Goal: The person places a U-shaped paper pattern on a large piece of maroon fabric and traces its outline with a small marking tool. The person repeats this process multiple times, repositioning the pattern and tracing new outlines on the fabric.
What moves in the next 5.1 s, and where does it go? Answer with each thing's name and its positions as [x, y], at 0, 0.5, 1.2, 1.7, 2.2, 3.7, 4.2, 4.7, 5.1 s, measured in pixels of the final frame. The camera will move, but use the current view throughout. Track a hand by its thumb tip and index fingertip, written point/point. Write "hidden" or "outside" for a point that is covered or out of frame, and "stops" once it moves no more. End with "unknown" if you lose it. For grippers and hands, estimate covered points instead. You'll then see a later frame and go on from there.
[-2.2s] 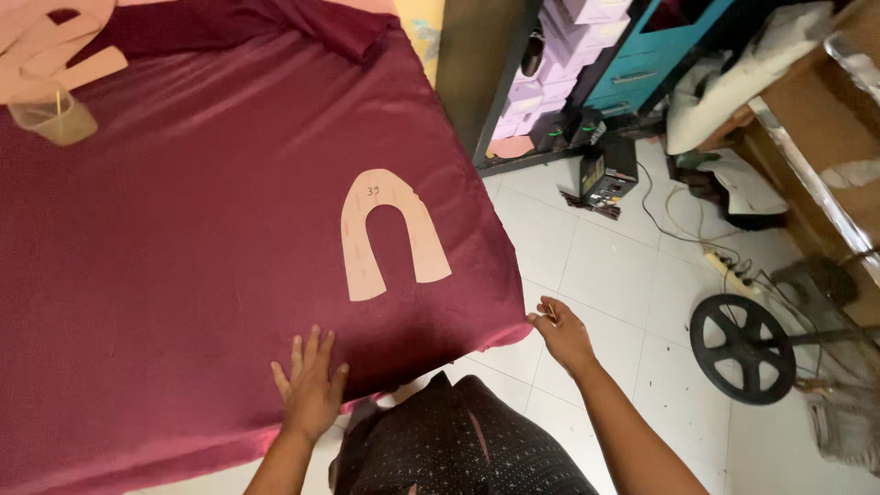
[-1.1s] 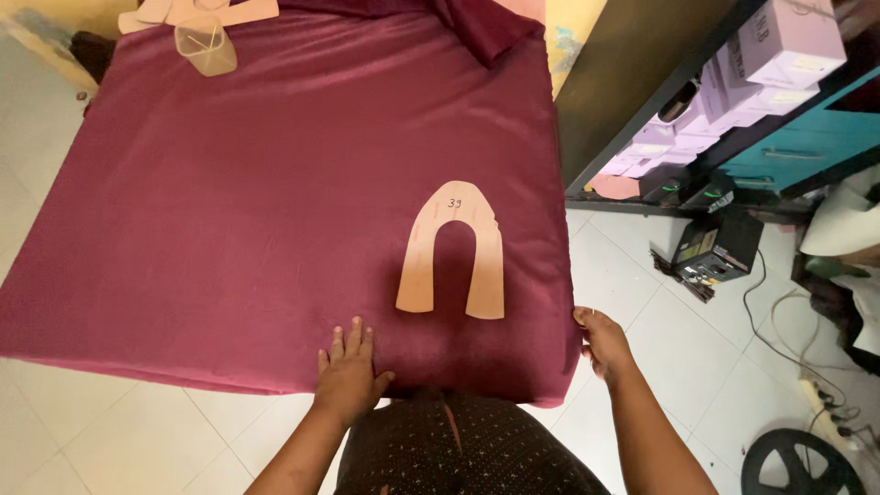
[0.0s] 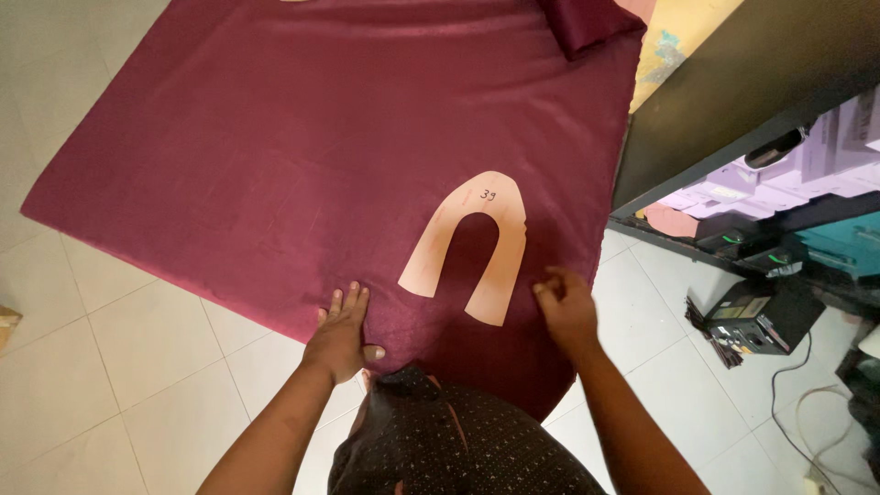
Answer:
U-shaped pink paper pattern marked 39: [485, 202] [493, 203] [519, 232] [688, 231] [514, 215] [516, 210] [501, 202] stops
large maroon fabric: [364, 151] [364, 151] [364, 151] [364, 151] [364, 151] [364, 151] [364, 151] [346, 156] [345, 156]
small thin marking stick: hidden hidden [597, 342] [665, 377] [565, 337] [561, 328] [547, 315] stops
left hand: [381, 357]/[363, 287] [361, 337]/[358, 295] [302, 309]/[310, 300] [299, 298]/[303, 292] [312, 302]/[317, 290] [331, 285]/[310, 243] [330, 299]/[303, 243] stops
right hand: [537, 282]/[549, 265] [488, 304]/[512, 285] [549, 340]/[592, 338] [647, 350]/[651, 351] [539, 322]/[540, 326] [537, 322]/[543, 319] [525, 307]/[539, 301] stops

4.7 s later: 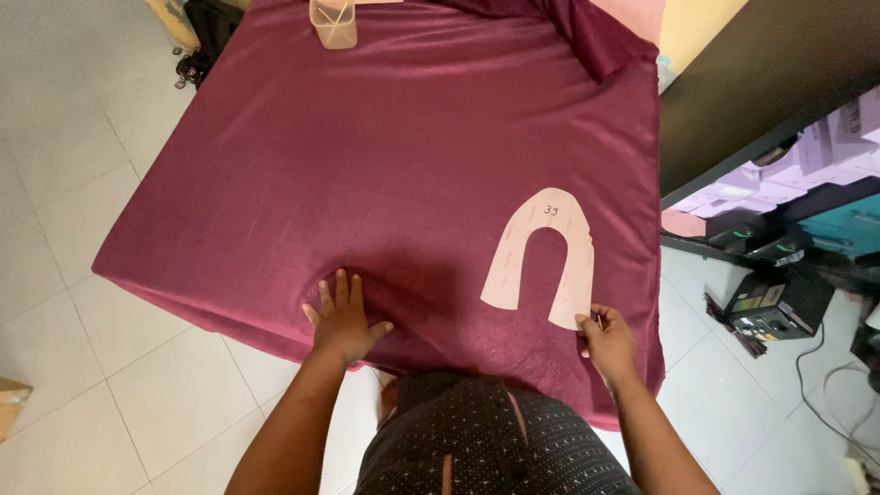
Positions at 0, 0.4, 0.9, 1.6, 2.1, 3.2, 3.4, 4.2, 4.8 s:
U-shaped pink paper pattern marked 39: [550, 217] [551, 217] [550, 218] [550, 218] [705, 215] [632, 218] [592, 222] [533, 218] [519, 218]
small thin marking stick: [598, 322] [599, 321] [598, 322] [601, 323] [723, 350] [676, 346] [646, 338] [607, 344] [501, 403]
left hand: [391, 328]/[354, 276] [392, 327]/[355, 275] [391, 327]/[355, 276] [392, 326]/[355, 276] [382, 328]/[345, 276] [378, 337]/[344, 294] [391, 333]/[356, 293] [327, 302]/[321, 271] [270, 277]/[257, 238]
right hand: [578, 317]/[583, 312] [580, 314]/[584, 309] [580, 315]/[585, 310] [579, 314]/[583, 310] [708, 327]/[710, 327] [657, 325]/[655, 321] [620, 326]/[615, 325] [589, 342]/[591, 334] [481, 401]/[487, 388]

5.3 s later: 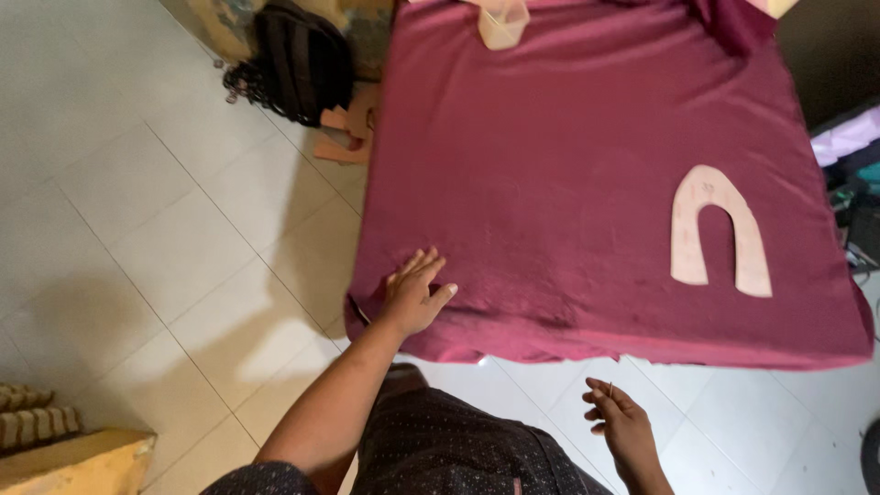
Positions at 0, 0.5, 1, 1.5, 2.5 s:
large maroon fabric: [591, 190] [570, 182] [570, 182] [543, 182] [377, 51]
small thin marking stick: [609, 391] hidden hidden hidden [476, 250]
left hand: [455, 283]/[441, 253] [327, 245]/[325, 242] [379, 253]/[379, 266] [398, 219]/[414, 240] [182, 144]/[195, 136]
right hand: [597, 394]/[587, 385] [506, 262]/[532, 253] [507, 276]/[530, 260] [544, 322]/[571, 308] [466, 252]/[477, 245]

